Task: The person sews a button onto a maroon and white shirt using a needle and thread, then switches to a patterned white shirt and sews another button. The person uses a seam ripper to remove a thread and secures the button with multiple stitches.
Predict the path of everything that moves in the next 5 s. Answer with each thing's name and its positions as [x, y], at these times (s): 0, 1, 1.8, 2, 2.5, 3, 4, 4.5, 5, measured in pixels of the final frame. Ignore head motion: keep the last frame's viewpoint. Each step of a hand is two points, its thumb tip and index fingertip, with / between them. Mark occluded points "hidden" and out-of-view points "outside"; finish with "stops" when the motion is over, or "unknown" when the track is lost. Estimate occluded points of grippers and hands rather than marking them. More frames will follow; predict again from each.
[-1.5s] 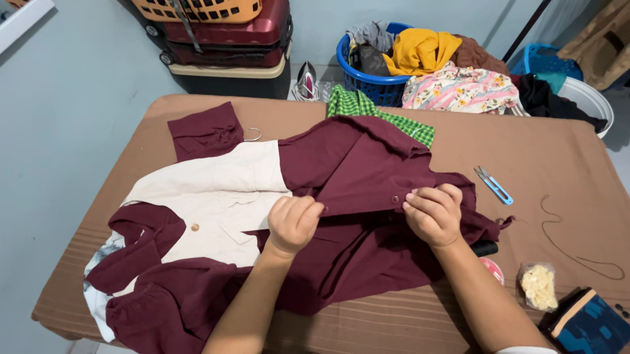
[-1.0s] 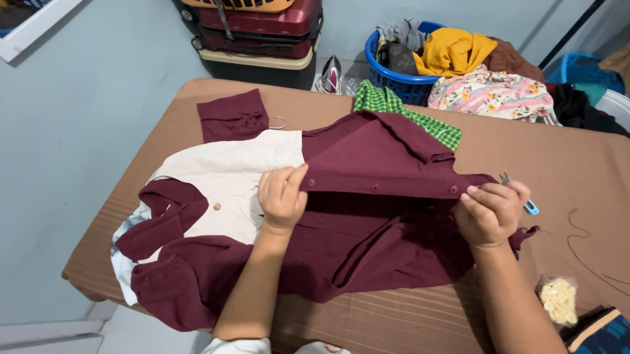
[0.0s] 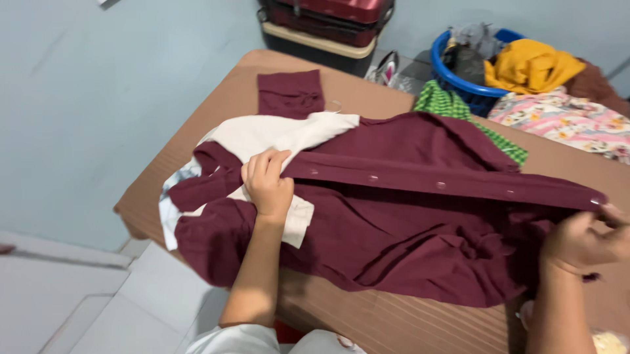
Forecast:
maroon and white shirt: [359, 202] [361, 179] [355, 180] [352, 177] [367, 183] [375, 189] [398, 200] [412, 202] [408, 207]
left hand: [279, 170]/[288, 153] [271, 164]/[270, 165] [242, 161]/[252, 155] [232, 163]/[249, 163] [247, 175]/[235, 172] [255, 171]/[257, 168] [316, 223]/[312, 207] [337, 204]/[336, 198] [350, 215]/[352, 225]
right hand: [593, 214]/[595, 214] [351, 217]/[342, 194] [357, 219]/[348, 199] [359, 220]/[350, 199] [319, 212]/[317, 195] [321, 189]/[319, 190] [412, 230]/[400, 224] [361, 231]/[365, 217] [365, 248]/[361, 247]

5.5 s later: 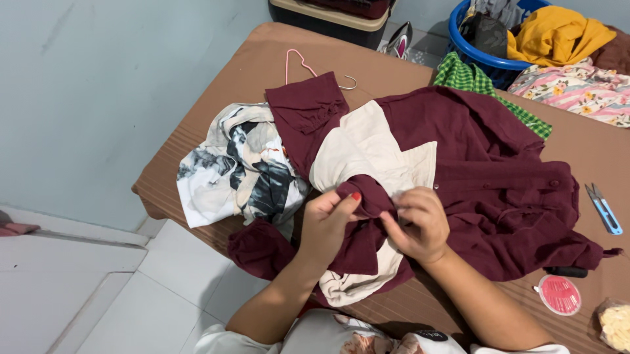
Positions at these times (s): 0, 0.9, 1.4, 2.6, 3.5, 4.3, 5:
maroon and white shirt: [428, 182] [407, 178] [410, 189] [387, 176] [381, 144] [330, 30] [359, 85]
pink clothes hanger: [299, 65] [299, 65] [299, 65] [299, 65] [299, 65] [287, 108] hidden
left hand: [354, 197]/[366, 201] [320, 193]/[304, 171] [319, 182]/[318, 172] [268, 226]/[274, 219] [375, 192]/[378, 149] unknown
right hand: [382, 211]/[403, 212] [421, 185]/[425, 181] [513, 150]/[515, 145] [518, 257]/[507, 228] [410, 193]/[416, 148] [350, 53]/[351, 30] [357, 186]/[351, 168]

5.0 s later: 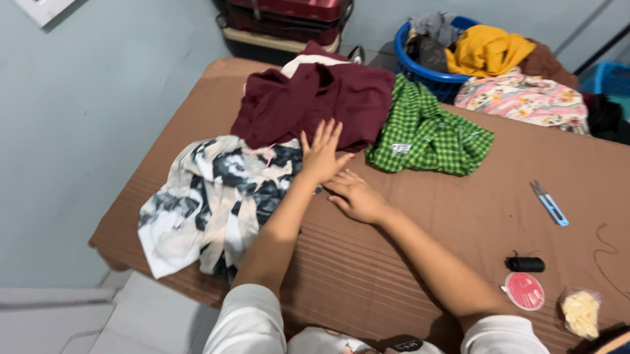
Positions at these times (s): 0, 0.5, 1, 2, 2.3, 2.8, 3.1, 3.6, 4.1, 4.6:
white and grey patterned shirt: [217, 202] [222, 205] [306, 250] [395, 188] [392, 187] [389, 193] [397, 209] [398, 209] [400, 200] [404, 200]
left hand: [352, 156]/[340, 121] [254, 196]/[222, 181] [304, 223]/[303, 210] [372, 213]/[377, 192] [358, 200]/[366, 188] [261, 143]/[261, 131] [322, 172]/[307, 148] [355, 191]/[369, 175] [356, 149]/[361, 158] [350, 139]/[353, 153]
right hand: [330, 201]/[322, 184] [348, 181]/[343, 173] [339, 207]/[329, 197] [471, 177]/[467, 176] [418, 217]/[418, 212] [500, 212]/[491, 210] [499, 210]/[489, 213] [505, 205]/[495, 198] [493, 213]/[483, 215] [507, 196]/[496, 200]

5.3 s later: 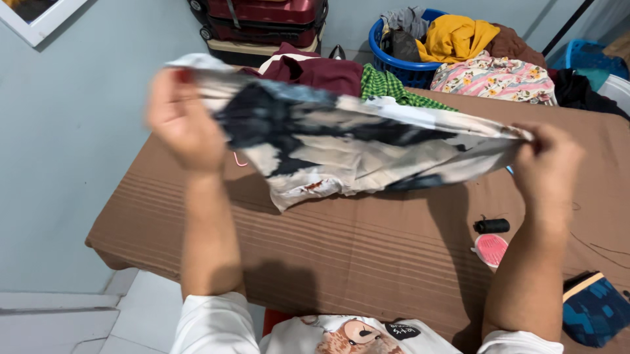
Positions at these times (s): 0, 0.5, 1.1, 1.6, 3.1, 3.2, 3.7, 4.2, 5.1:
white and grey patterned shirt: [345, 138] [349, 187] [355, 209] [350, 215] [350, 213] [351, 213] [352, 210] [348, 206] [352, 198]
left hand: [185, 70]/[199, 71] [181, 111]/[183, 119] [362, 215]/[371, 204] [311, 197]/[318, 184] [283, 186]/[283, 188] [286, 185]/[285, 188] [284, 180]/[286, 178] [308, 192]/[305, 190] [333, 200]/[335, 191]
right hand: [527, 142]/[516, 129] [513, 137]/[504, 144] [368, 207]/[365, 193] [416, 221]/[410, 201] [516, 201]/[522, 206] [502, 203]/[508, 204] [315, 190]/[314, 182] [316, 184]/[315, 189] [365, 229]/[361, 221]

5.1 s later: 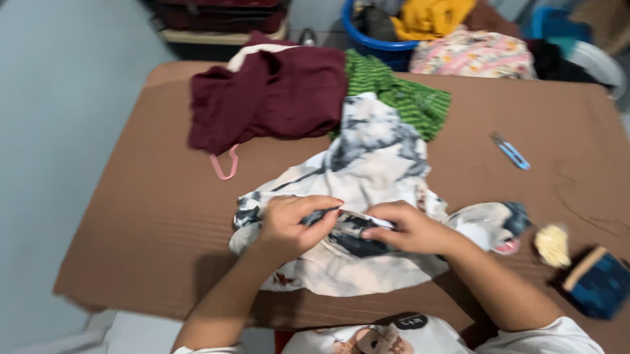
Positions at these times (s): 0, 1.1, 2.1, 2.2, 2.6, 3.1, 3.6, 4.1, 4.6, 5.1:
white and grey patterned shirt: [354, 206] [363, 175] [349, 166] [349, 166] [350, 165] [363, 181] [365, 184] [370, 184] [377, 183] [381, 191]
light blue thread snips: [511, 151] [479, 185] [426, 208] [426, 209] [433, 202] [501, 148] [443, 193] [439, 183] [465, 148] [461, 169]
blue patterned zip pouch: [598, 282] [598, 282] [598, 282] [598, 282] [598, 282] [598, 282] [598, 282] [598, 282] [598, 282] [611, 284]
left hand: [336, 215]/[338, 205] [400, 211]/[410, 217] [391, 208]/[398, 216] [394, 209]/[399, 216] [399, 209]/[401, 214] [393, 186]/[405, 173] [394, 188]/[399, 185] [400, 192]/[401, 190] [412, 195]/[412, 195] [386, 189]/[387, 190]
right hand: [368, 236]/[363, 227] [485, 188]/[466, 170] [420, 214]/[421, 188] [420, 215]/[419, 189] [429, 206]/[428, 190] [490, 146]/[505, 129] [414, 194]/[411, 185] [416, 191]/[414, 186] [474, 157]/[478, 144] [549, 212]/[576, 202]

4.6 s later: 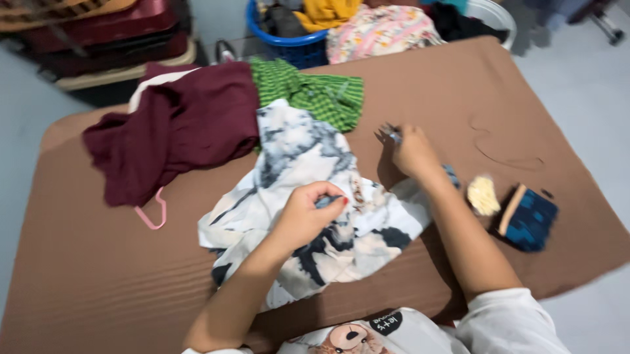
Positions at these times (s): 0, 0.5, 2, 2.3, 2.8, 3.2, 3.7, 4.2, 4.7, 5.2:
white and grey patterned shirt: [305, 202] [317, 203] [315, 206] [309, 207] [303, 216] [291, 221] stops
light blue thread snips: [392, 135] [395, 155] stops
blue patterned zip pouch: [528, 218] [544, 227] [432, 157] stops
needle with black thread: [489, 152] [489, 152] [490, 157] [487, 153] [461, 144] [361, 200] [375, 209] [388, 229] [387, 229] [398, 237]
left hand: [344, 202]/[344, 202] [323, 200]/[324, 201] [315, 207]/[317, 206] [306, 206]/[311, 206] [295, 206]/[307, 207] [350, 224]/[345, 205] [385, 227]/[383, 216] [382, 243]/[380, 238] [392, 252]/[384, 234] [398, 253]/[394, 250]
right hand: [399, 144]/[399, 130] [473, 178]/[492, 163] [516, 168]/[518, 161] [518, 162]/[516, 159] [447, 158]/[447, 157] [373, 202]/[368, 200] [390, 217]/[385, 216] [398, 225]/[394, 224] [402, 235]/[396, 236] [412, 229]/[402, 230]

